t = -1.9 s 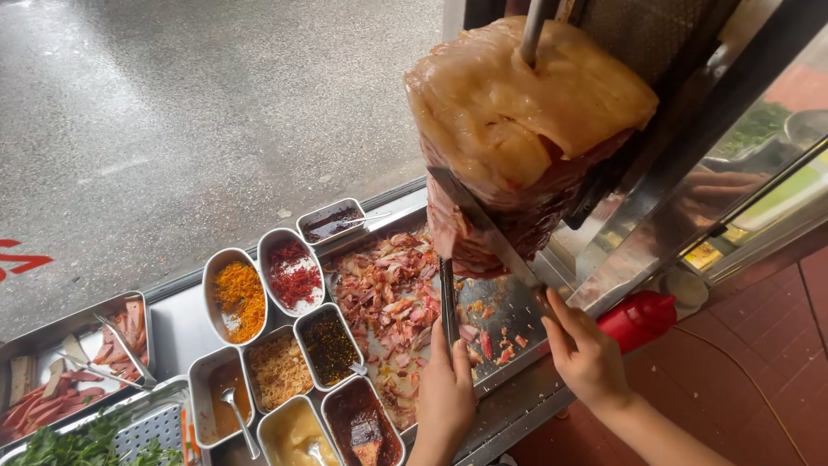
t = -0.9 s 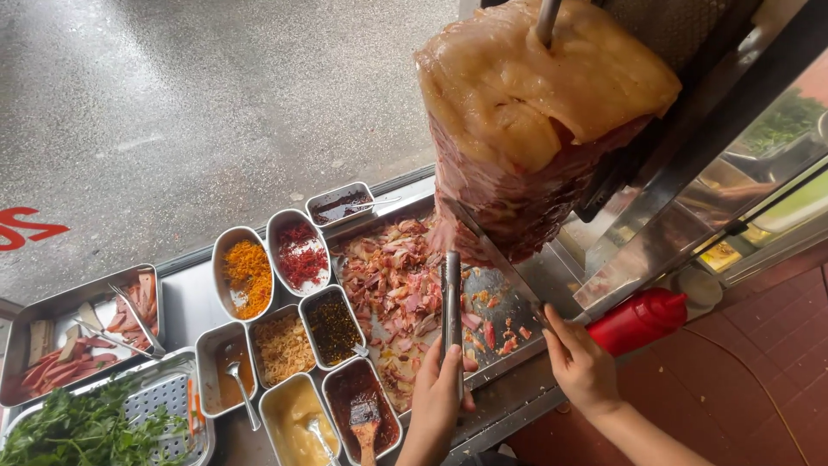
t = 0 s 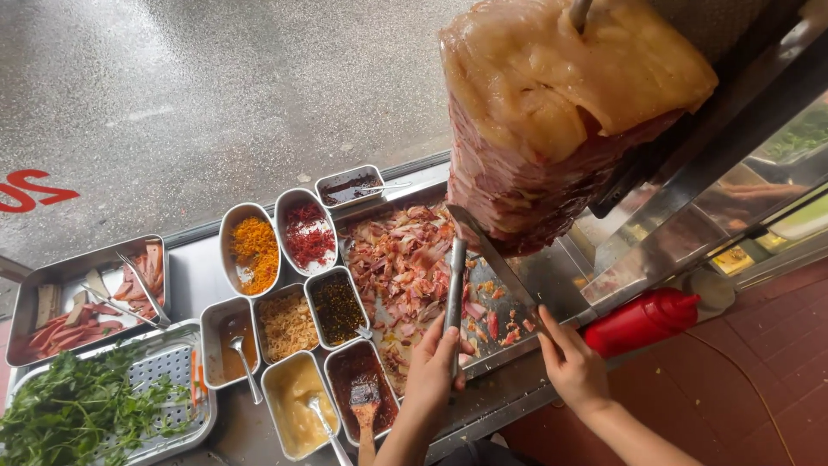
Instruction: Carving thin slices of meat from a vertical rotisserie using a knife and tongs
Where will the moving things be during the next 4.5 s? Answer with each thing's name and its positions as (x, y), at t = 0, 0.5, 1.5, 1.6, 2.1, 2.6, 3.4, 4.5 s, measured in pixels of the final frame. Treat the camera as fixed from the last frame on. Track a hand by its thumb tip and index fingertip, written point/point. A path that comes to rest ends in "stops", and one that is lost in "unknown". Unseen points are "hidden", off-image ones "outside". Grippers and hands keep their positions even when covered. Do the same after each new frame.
long carving knife: (503, 271) (503, 313) (510, 141) (485, 123) (472, 119) (476, 146) (472, 176) (499, 243)
metal tongs: (455, 300) (434, 310) (454, 258) (447, 257) (447, 260) (452, 269) (458, 274) (449, 283)
left hand: (456, 331)/(455, 307) (435, 340)/(439, 324) (463, 300)/(446, 273) (455, 297)/(444, 271) (451, 302)/(438, 272) (458, 313)/(447, 281) (466, 319)/(449, 286) (453, 316)/(456, 291)
right hand: (543, 339)/(543, 311) (557, 390)/(549, 359) (565, 234)/(573, 206) (544, 220)/(548, 192) (525, 220)/(528, 193) (529, 240)/(530, 215) (528, 257)/(525, 230) (543, 317)/(541, 291)

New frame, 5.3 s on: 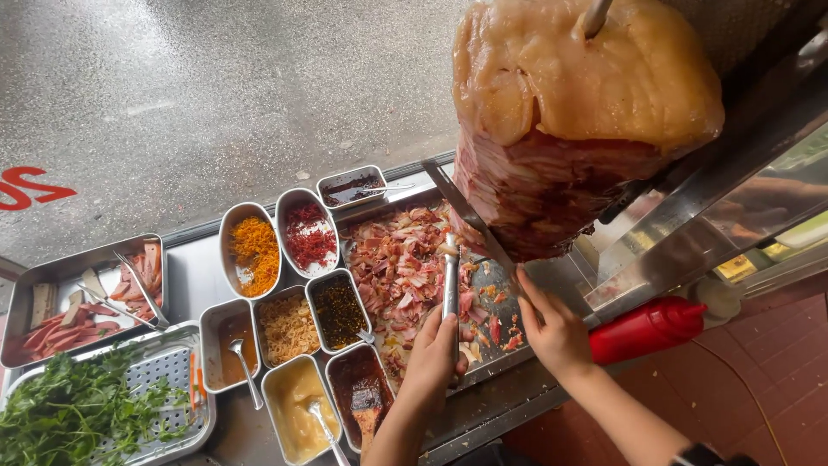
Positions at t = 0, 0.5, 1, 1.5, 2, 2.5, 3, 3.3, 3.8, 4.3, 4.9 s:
long carving knife: (477, 223) (497, 270) (501, 313) (450, 301) (574, 234) (581, 193) (558, 187) (534, 174) (538, 195) (531, 205) (508, 189)
metal tongs: (450, 287) (452, 299) (408, 340) (431, 339) (470, 286) (462, 267) (458, 263) (456, 258) (459, 261) (458, 263) (462, 272)
left hand: (452, 316)/(463, 305) (453, 322)/(462, 303) (405, 372)/(389, 340) (438, 368)/(433, 329) (476, 330)/(462, 300) (472, 306)/(457, 275) (464, 303)/(464, 278) (461, 300)/(448, 267) (463, 301)/(457, 269) (461, 304)/(459, 275) (466, 315)/(469, 291)
right hand: (524, 303)/(523, 274) (534, 338)/(532, 309) (543, 373)/(555, 329) (497, 362)/(499, 339) (625, 293)/(581, 319) (631, 286)/(644, 250) (603, 269)/(614, 240) (585, 270)/(596, 239) (594, 286)/(599, 256) (588, 296)/(591, 264) (568, 269)/(567, 241)

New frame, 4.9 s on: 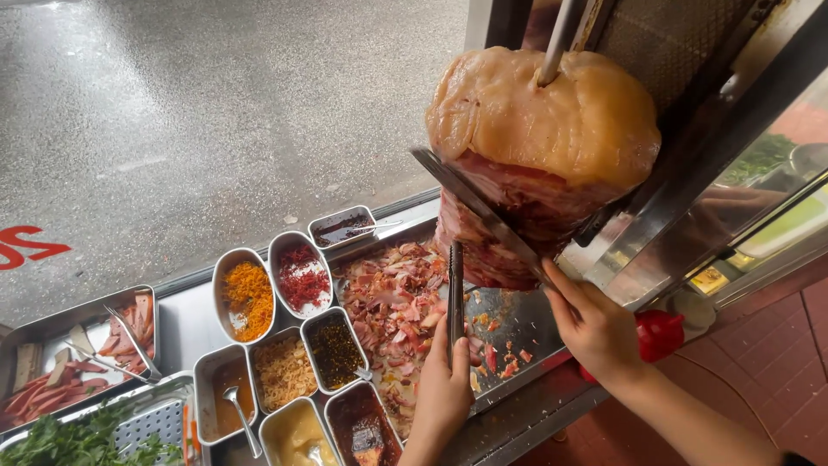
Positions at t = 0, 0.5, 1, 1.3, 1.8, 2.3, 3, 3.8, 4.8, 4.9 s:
long carving knife: (492, 220) (488, 223) (475, 226) (509, 287) (509, 283) (508, 288) (489, 282) (508, 336) (539, 180) (559, 215)
metal tongs: (455, 300) (457, 303) (446, 326) (457, 328) (458, 330) (457, 328) (456, 328) (425, 355) (452, 276) (452, 278)
left hand: (462, 341)/(463, 318) (464, 340)/(457, 309) (451, 355)/(452, 336) (459, 354)/(467, 336) (459, 358)/(466, 340) (460, 357)/(461, 334) (458, 357)/(463, 335) (432, 388)/(405, 365) (464, 319)/(441, 291) (462, 318)/(444, 289)
right hand: (553, 291)/(550, 265) (542, 294)/(541, 270) (526, 300)/(527, 274) (561, 356)/(557, 330) (563, 353)/(559, 327) (556, 348)/(552, 322) (534, 345)/(529, 316) (566, 399)/(559, 370) (584, 273)/(598, 246) (595, 302)/(611, 274)

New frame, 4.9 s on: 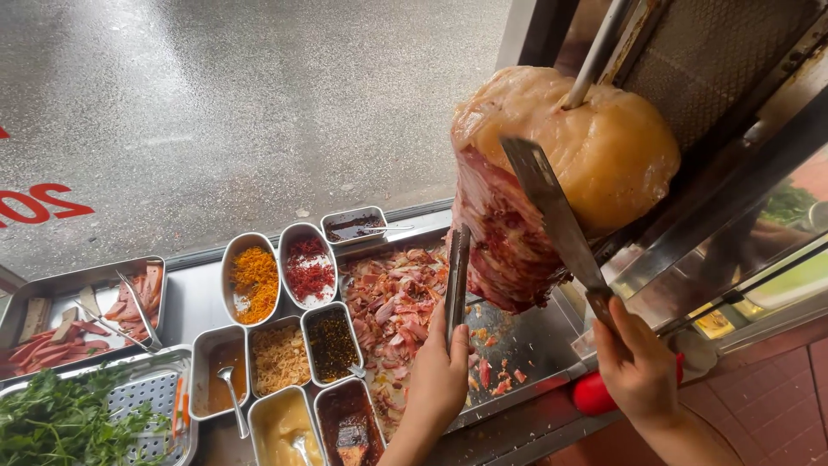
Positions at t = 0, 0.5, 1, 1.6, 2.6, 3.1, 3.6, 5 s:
long carving knife: (569, 239) (556, 232) (545, 227) (513, 196) (496, 191) (505, 212) (507, 226) (514, 274)
metal tongs: (457, 287) (481, 278) (487, 279) (488, 276) (482, 289) (483, 290) (483, 293) (476, 312)
left hand: (462, 328)/(448, 298) (488, 333)/(467, 293) (493, 333)/(477, 290) (495, 330)/(480, 291) (487, 339)/(469, 299) (490, 341)/(467, 304) (490, 346)/(471, 306) (484, 358)/(469, 322)
right hand: (596, 330)/(615, 303) (592, 322)/(606, 296) (592, 317)/(600, 290) (569, 287)/(573, 264) (558, 280)/(557, 254) (563, 309)/(560, 278) (561, 322)/(562, 290) (553, 361)/(559, 332)

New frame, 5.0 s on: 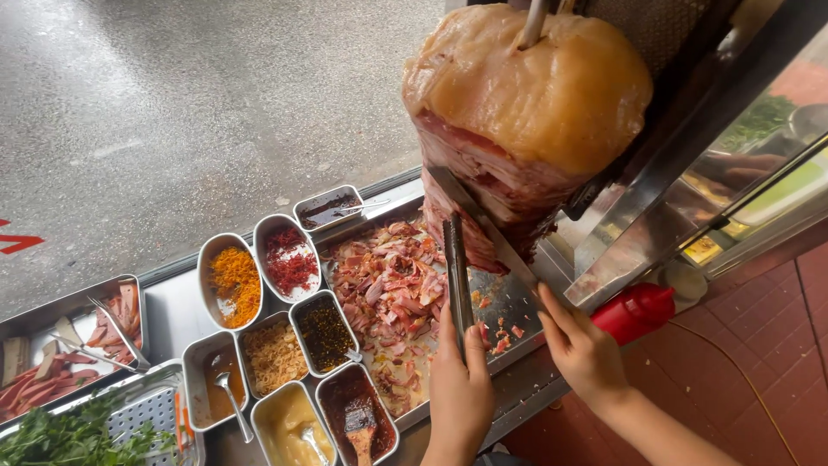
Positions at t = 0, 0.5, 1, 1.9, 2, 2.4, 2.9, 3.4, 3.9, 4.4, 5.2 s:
long carving knife: (494, 237) (499, 260) (504, 266) (495, 274) (494, 274) (500, 296) (503, 332) (559, 269) (578, 207) (508, 184) (445, 125)
metal tongs: (458, 285) (453, 312) (463, 333) (456, 315) (456, 317) (447, 324) (441, 333) (477, 298) (459, 285) (433, 285) (444, 255)
left hand: (471, 330)/(453, 295) (463, 343)/(457, 324) (465, 343)/(479, 337) (462, 336)/(474, 328) (462, 338)/(474, 325) (453, 348)/(461, 336) (447, 353)/(455, 343) (493, 342)/(467, 318) (473, 324)/(458, 299) (443, 332)/(441, 309) (455, 322)/(437, 278)
right hand: (544, 318)/(546, 290) (549, 333)/(548, 306) (552, 337)/(551, 311) (547, 343)/(541, 316) (549, 340)/(543, 315) (551, 362)/(546, 336) (563, 398)/(549, 366) (591, 351)/(616, 323) (611, 297)/(637, 268) (553, 278)/(568, 251) (513, 239)/(520, 207)

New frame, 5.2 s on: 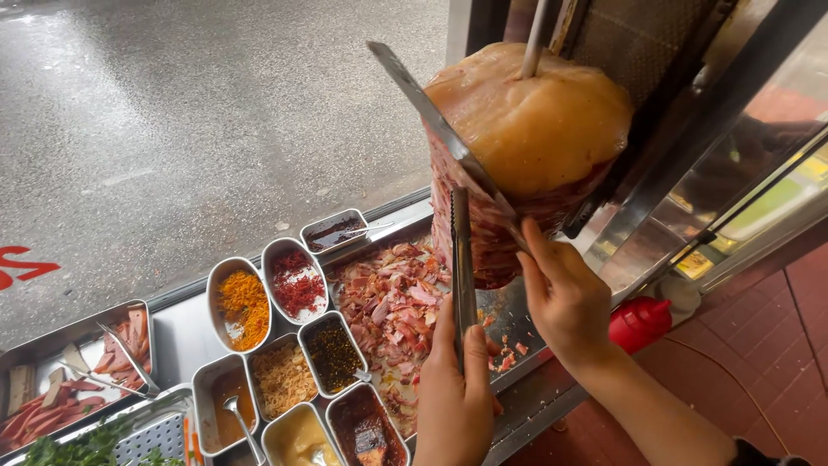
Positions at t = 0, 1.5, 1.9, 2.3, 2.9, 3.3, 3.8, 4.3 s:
long carving knife: (459, 151) (475, 230) (457, 228) (455, 242) (495, 308) (485, 307) (580, 227) (499, 201)
metal tongs: (463, 269) (445, 313) (450, 320) (459, 333) (459, 334) (428, 357) (470, 304) (445, 292)
left hand: (476, 331)/(455, 291) (455, 351)/(450, 329) (462, 353)/(457, 341) (466, 363)/(469, 348) (465, 365)/(463, 345) (436, 387)/(429, 375) (489, 345)/(468, 318) (456, 332)/(452, 309)
right hand: (524, 254)/(531, 224) (523, 315)/(526, 288) (509, 306)/(508, 278) (513, 311)/(507, 284) (539, 375)/(536, 347) (538, 370)/(536, 342) (629, 312)/(647, 280) (551, 276)/(558, 250)

